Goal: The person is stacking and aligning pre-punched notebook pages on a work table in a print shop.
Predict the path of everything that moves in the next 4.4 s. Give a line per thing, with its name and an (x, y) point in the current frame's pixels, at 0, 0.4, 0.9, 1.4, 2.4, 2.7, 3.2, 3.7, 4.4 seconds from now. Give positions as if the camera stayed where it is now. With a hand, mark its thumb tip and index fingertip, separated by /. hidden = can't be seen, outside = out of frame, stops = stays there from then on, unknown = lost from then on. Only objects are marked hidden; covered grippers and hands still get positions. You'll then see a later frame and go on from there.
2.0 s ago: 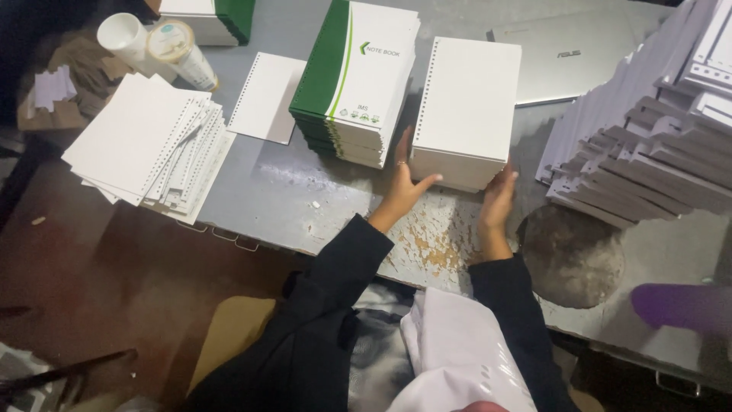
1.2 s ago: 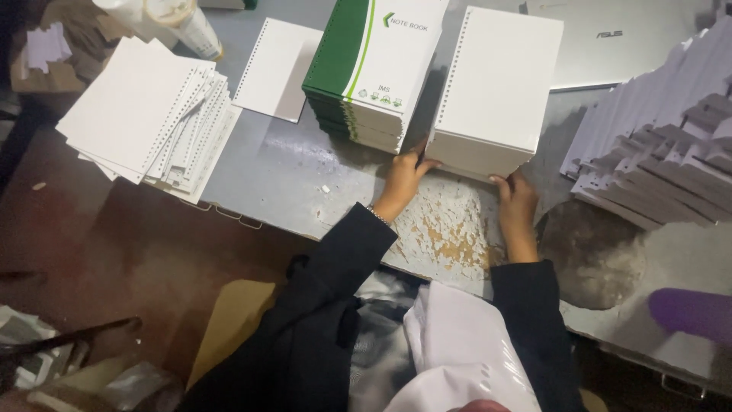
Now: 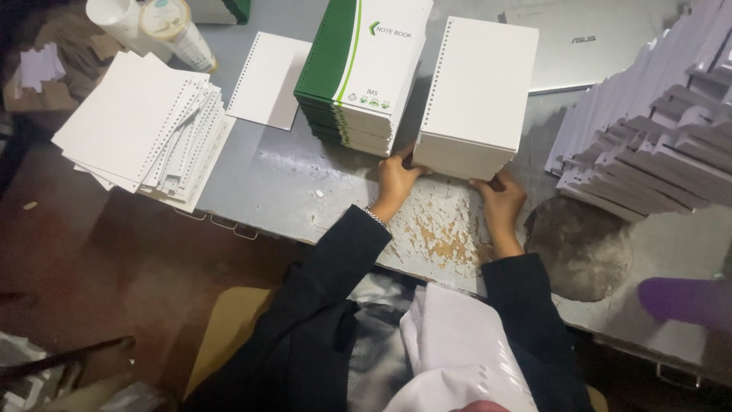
bundle of white punched notebook pages: (126, 117) (126, 117) (126, 117) (126, 117) (143, 117) (154, 131) (233, 181) (365, 206) (454, 226)
left hand: (434, 173)/(416, 149) (433, 172)/(417, 152) (428, 169)/(416, 158) (220, 166)/(186, 146) (135, 128)/(96, 110) (151, 140)/(100, 119) (213, 188)/(170, 178) (336, 223)/(313, 192) (432, 252)/(410, 182)
right hand: (468, 180)/(487, 165) (470, 180)/(487, 168) (470, 181)/(486, 167) (465, 181)/(483, 170) (317, 214)/(309, 208) (233, 196)/(237, 183) (217, 196)/(248, 166) (375, 242)/(383, 206) (452, 263)/(507, 198)

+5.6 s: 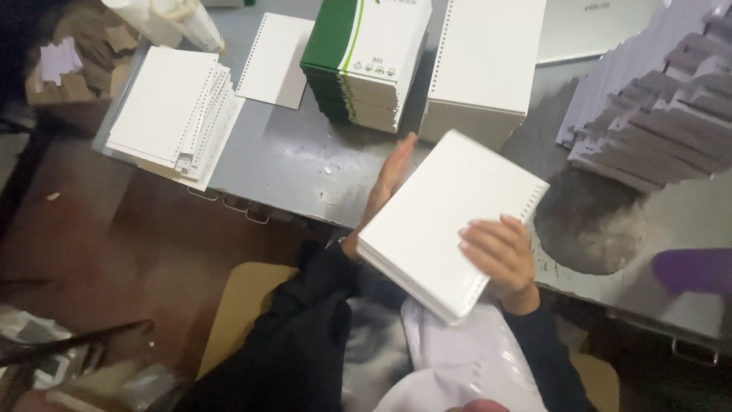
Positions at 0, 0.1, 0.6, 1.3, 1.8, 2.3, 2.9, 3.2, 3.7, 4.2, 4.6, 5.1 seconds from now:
bundle of white punched notebook pages: (453, 223) (464, 211) (444, 212) (449, 216) (455, 209) (465, 199) (457, 159) (480, 201) (454, 248) (451, 207) (445, 206) (454, 212)
left hand: (421, 195)/(411, 144) (406, 173)/(427, 171) (414, 204)/(412, 193) (419, 214)/(415, 199) (431, 216)/(406, 176) (437, 223)/(424, 174) (427, 168)/(443, 168) (460, 293)/(435, 265) (412, 241)/(431, 214) (423, 219)/(415, 193) (417, 212)/(406, 199) (424, 209)/(404, 198)
right hand: (466, 255)/(457, 251) (461, 256)/(449, 255) (505, 225)/(502, 205) (462, 255)/(474, 219) (453, 240)/(473, 205) (450, 228)/(475, 200) (463, 299)/(504, 214) (517, 244)/(542, 225) (518, 210)/(488, 190) (451, 223)/(476, 208) (456, 218)/(492, 198) (484, 227)/(502, 220)

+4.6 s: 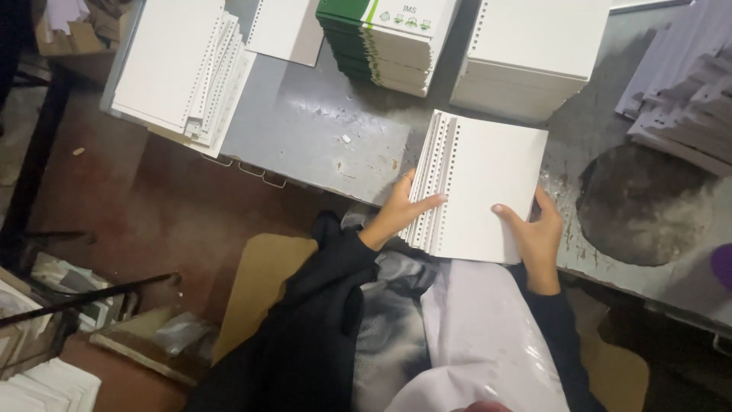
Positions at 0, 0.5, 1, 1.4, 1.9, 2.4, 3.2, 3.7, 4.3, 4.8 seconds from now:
bundle of white punched notebook pages: (478, 188) (488, 195) (498, 196) (499, 196) (497, 197) (500, 197) (502, 195) stops
left hand: (446, 195)/(433, 177) (455, 193)/(432, 177) (447, 196)/(440, 166) (440, 196)/(433, 171) (446, 195)/(438, 169) (429, 190)/(432, 171) (428, 184)/(434, 172) stops
right hand: (490, 202)/(533, 180) (520, 212)/(541, 203) (533, 218)/(548, 197) (534, 218)/(550, 195) (531, 222)/(541, 206) (534, 217)/(549, 200) (540, 213)/(559, 192) (550, 218)/(566, 200) stops

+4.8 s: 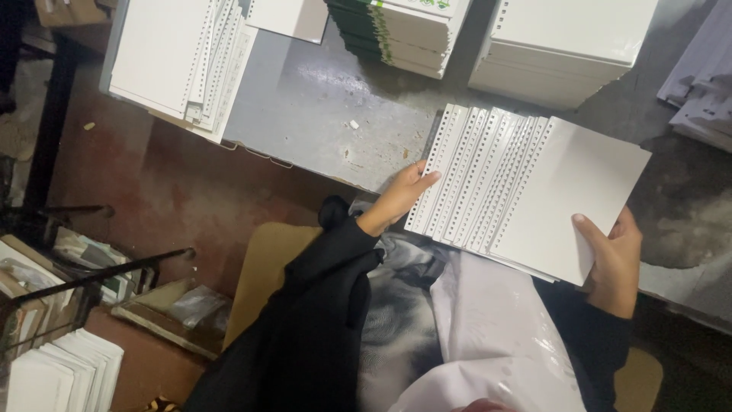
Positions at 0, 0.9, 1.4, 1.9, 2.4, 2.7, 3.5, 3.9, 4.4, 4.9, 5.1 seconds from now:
bundle of white punched notebook pages: (528, 195) (503, 189) (481, 195) (487, 213) (505, 219) (523, 193) (540, 209) (545, 198) (528, 195) (536, 198) (528, 175)
left hand: (440, 175)/(445, 166) (454, 166)/(448, 171) (479, 204)/(453, 184) (487, 235)/(454, 212) (471, 246)/(447, 198) (486, 212)/(482, 148) (469, 237)/(497, 117) (504, 212)/(481, 161) (497, 206)/(479, 154) (511, 215)/(493, 140) (493, 199)/(473, 138)
right hand: (577, 216)/(597, 194) (519, 202)/(564, 180) (492, 207)/(539, 179) (526, 207)/(535, 194) (526, 233)/(556, 205) (527, 222)/(568, 185) (531, 254)/(668, 174) (578, 250)/(573, 163) (515, 261)/(597, 196) (566, 265)/(615, 176) (529, 193)/(545, 176)

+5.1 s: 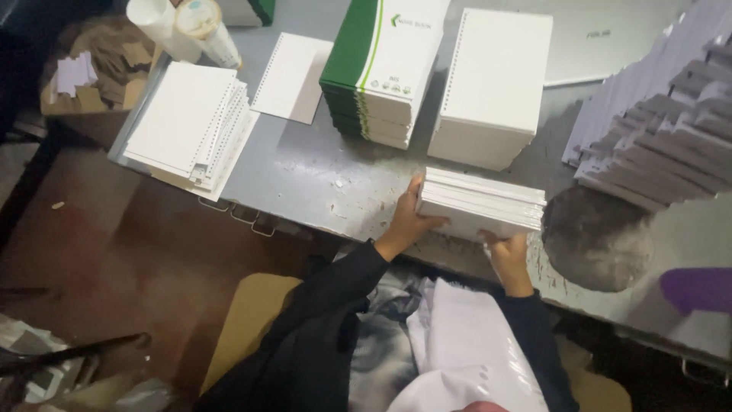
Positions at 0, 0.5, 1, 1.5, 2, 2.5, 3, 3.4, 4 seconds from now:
bundle of white punched notebook pages: (479, 206) (481, 206) (465, 221) (461, 227) (461, 228) (461, 230) (465, 229) (461, 228) (474, 226)
left hand: (454, 221)/(434, 178) (448, 220)/(429, 190) (447, 241)/(414, 239) (437, 247)/(406, 243) (434, 249)/(401, 236) (435, 252)/(402, 237) (438, 249)/(408, 235) (440, 243)/(408, 240) (445, 251)/(419, 230)
right hand: (483, 224)/(493, 211) (478, 228)/(481, 218) (474, 246)/(484, 237) (469, 248)/(478, 240) (467, 253)/(476, 245) (464, 257)/(478, 248) (479, 262)/(488, 245) (481, 254)/(484, 238) (494, 251)/(492, 238)

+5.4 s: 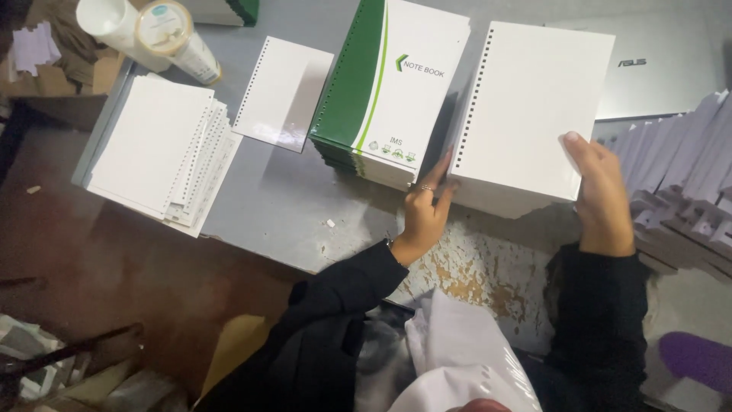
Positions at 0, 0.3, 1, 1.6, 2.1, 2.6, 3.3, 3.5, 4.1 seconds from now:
bundle of white punched notebook pages: (154, 148) (154, 148) (154, 148) (154, 148) (156, 144) (175, 173) (259, 222) (268, 230) (296, 254)
left hand: (454, 183)/(449, 155) (455, 182)/(447, 155) (448, 177)/(441, 154) (269, 195)/(289, 184) (148, 157)/(110, 134) (176, 189)/(128, 165) (245, 209)/(218, 210) (246, 216)/(229, 220) (283, 264)/(248, 248)
right hand: (569, 134)/(559, 136) (569, 131)/(556, 138) (566, 197)/(552, 221) (488, 303)/(488, 254) (409, 266)/(398, 259) (376, 269)/(364, 263) (270, 268)/(305, 216) (279, 264)/(313, 213) (331, 266)/(349, 220)

